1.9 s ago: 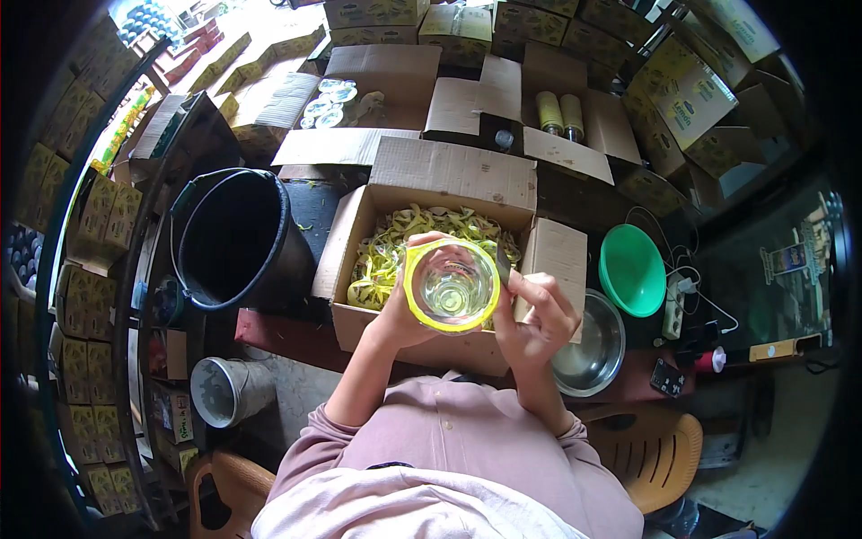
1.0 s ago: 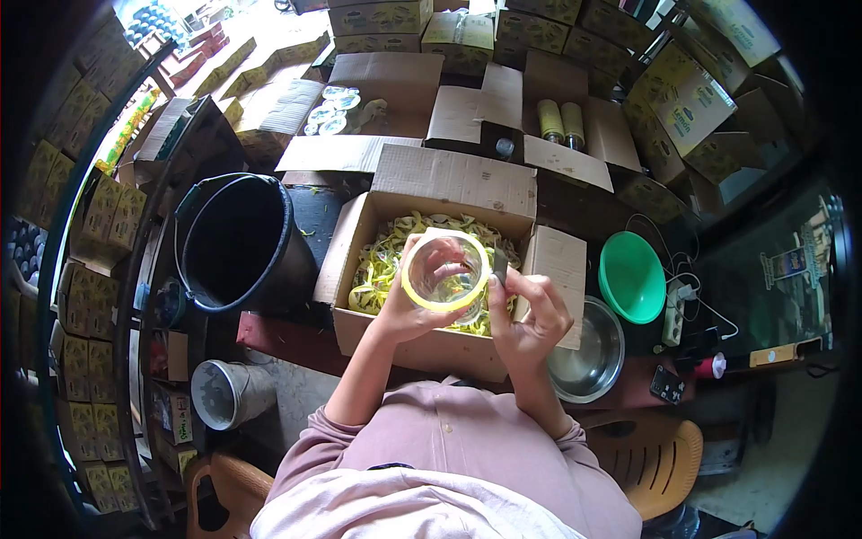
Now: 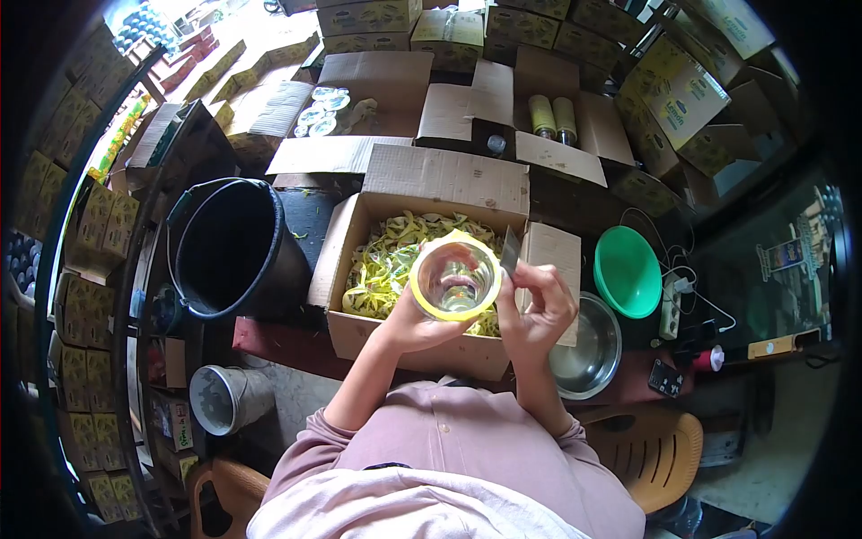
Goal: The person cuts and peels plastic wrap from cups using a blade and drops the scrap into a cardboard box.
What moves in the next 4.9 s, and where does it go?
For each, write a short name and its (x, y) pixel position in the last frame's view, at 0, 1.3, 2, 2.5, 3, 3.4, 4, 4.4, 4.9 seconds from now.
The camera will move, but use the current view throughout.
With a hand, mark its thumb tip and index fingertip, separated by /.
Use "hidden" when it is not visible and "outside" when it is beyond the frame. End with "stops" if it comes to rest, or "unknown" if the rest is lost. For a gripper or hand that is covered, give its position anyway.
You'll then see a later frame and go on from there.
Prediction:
small metal blade: (510, 252) (502, 261) (507, 277) (504, 264) (518, 269) (510, 279) (506, 276) stops
left hand: (477, 321)/(464, 248) (472, 314)/(450, 249) (479, 318)/(457, 248) (471, 324)/(459, 257) (468, 332)/(467, 260) (469, 330)/(468, 261) (466, 317)/(463, 256) (464, 327)/(462, 262) (467, 333)/(469, 266)
right hand: (501, 276)/(510, 267) (499, 286)/(503, 271) (498, 296)/(507, 288) (503, 288)/(506, 273) (508, 288)/(517, 280) (502, 298)/(510, 288) (498, 293)/(506, 285) stops

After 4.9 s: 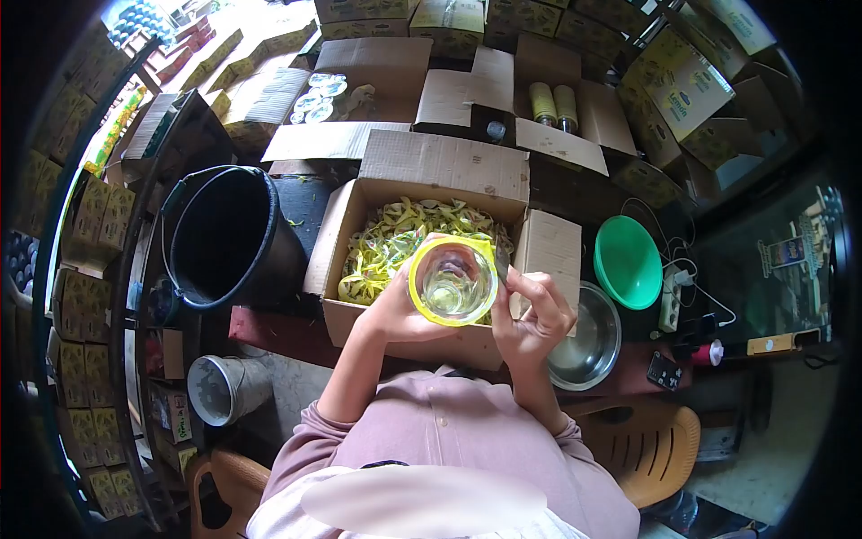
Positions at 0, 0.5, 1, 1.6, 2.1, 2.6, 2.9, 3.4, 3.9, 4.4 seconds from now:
clear plastic cup with yellow rim: (453, 282) (454, 280) (453, 274) (455, 268) (455, 258) (452, 250) (457, 254) (460, 260) (456, 260) (463, 271)
left hand: (464, 322)/(467, 253) (465, 332)/(466, 243) (469, 315)/(462, 241) (472, 311)/(461, 239) (478, 298)/(455, 224) (476, 291)/(445, 222) (475, 296)/(441, 221) (470, 298)/(444, 230) (470, 300)/(433, 225) (467, 305)/(440, 237)

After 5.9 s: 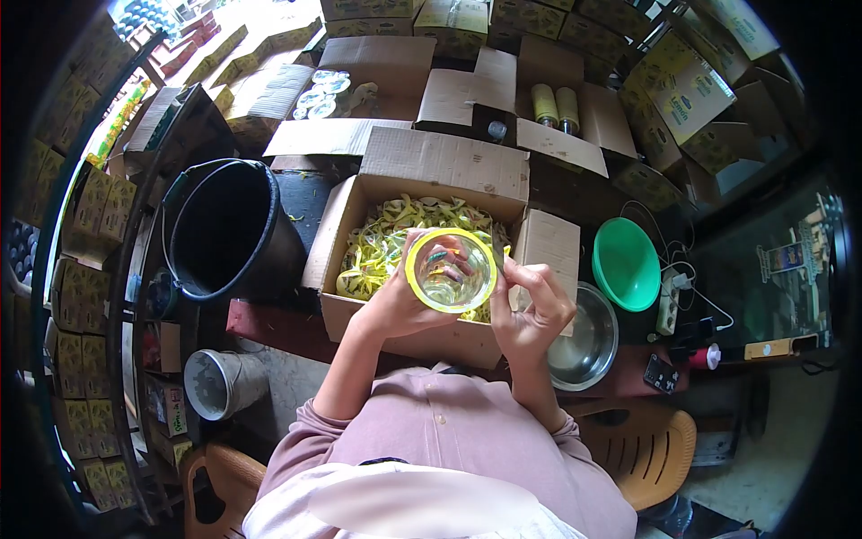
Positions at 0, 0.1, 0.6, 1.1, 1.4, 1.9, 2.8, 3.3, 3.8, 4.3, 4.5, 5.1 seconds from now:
clear plastic cup with yellow rim: (451, 271) (453, 275) (448, 250) (448, 256) (450, 258) (447, 262) (440, 260) (441, 268) (442, 276) (443, 271) stops
left hand: (461, 312)/(451, 238) (461, 317)/(455, 243) (464, 295)/(450, 224) (472, 299)/(451, 225) (470, 300)/(449, 230) (463, 301)/(455, 242) (449, 300)/(447, 239) (460, 308)/(453, 240) (450, 319)/(454, 251) (462, 315)/(445, 232) (461, 311)/(437, 229) (452, 313)/(430, 224)
right hand: (500, 274)/(503, 257) (499, 273)/(502, 256) (501, 272)/(509, 264) (491, 279)/(500, 271) (494, 278)/(502, 269) (495, 274)/(500, 260) (483, 277)/(491, 261) stops

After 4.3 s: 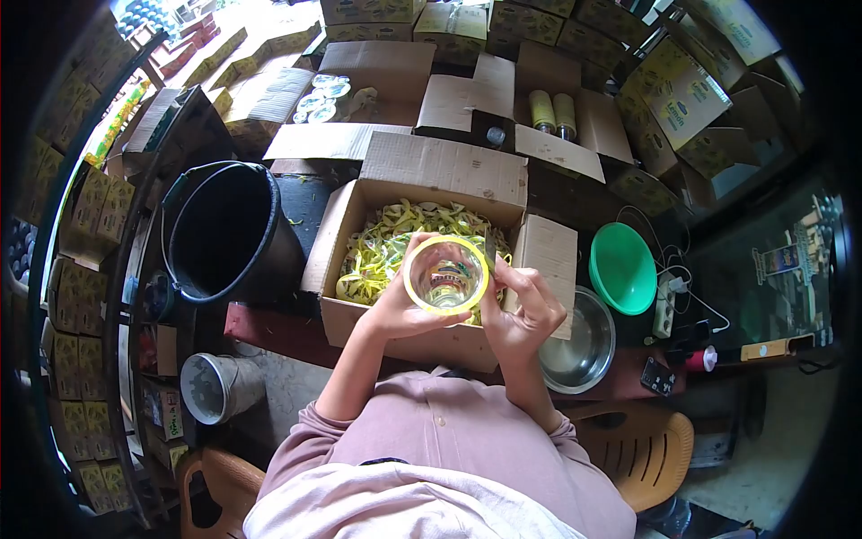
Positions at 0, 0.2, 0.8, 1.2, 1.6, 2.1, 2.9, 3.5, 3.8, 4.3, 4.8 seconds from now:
clear plastic cup with yellow rim: (446, 275) (441, 271) (442, 272) (447, 281) (445, 256) (452, 273) (440, 270) (450, 289) (446, 291) (443, 285) (450, 295)
left hand: (465, 318)/(448, 236) (464, 314)/(440, 233) (454, 316)/(433, 229) (459, 322)/(448, 237) (460, 294)/(449, 224) (463, 306)/(456, 247) (463, 310)/(453, 241) (460, 332)/(466, 265) (450, 335)/(465, 267) (455, 332)/(459, 255) (457, 342)/(472, 276)

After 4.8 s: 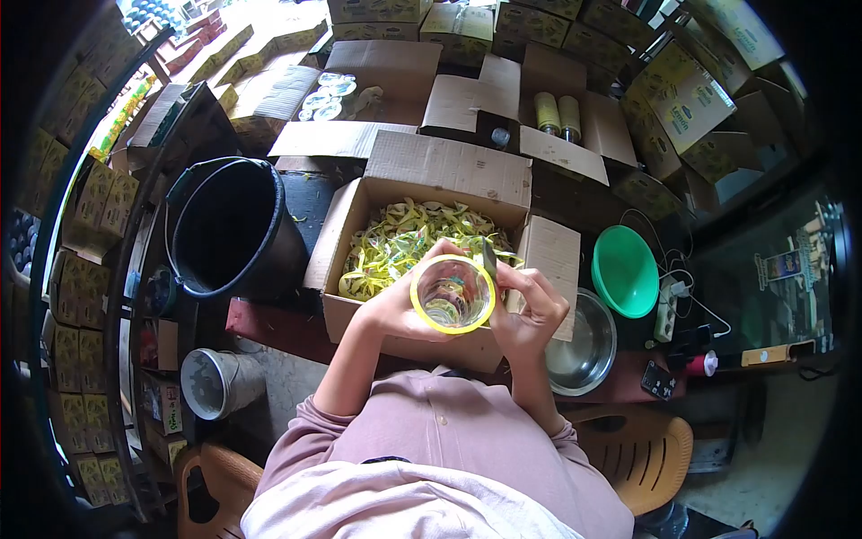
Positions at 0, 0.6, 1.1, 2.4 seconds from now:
clear plastic cup with yellow rim: (453, 294) (447, 266) (456, 277) (450, 262)
left hand: (458, 340)/(474, 275) (462, 304)/(455, 239) (465, 318)/(467, 248) (469, 297)/(452, 232)

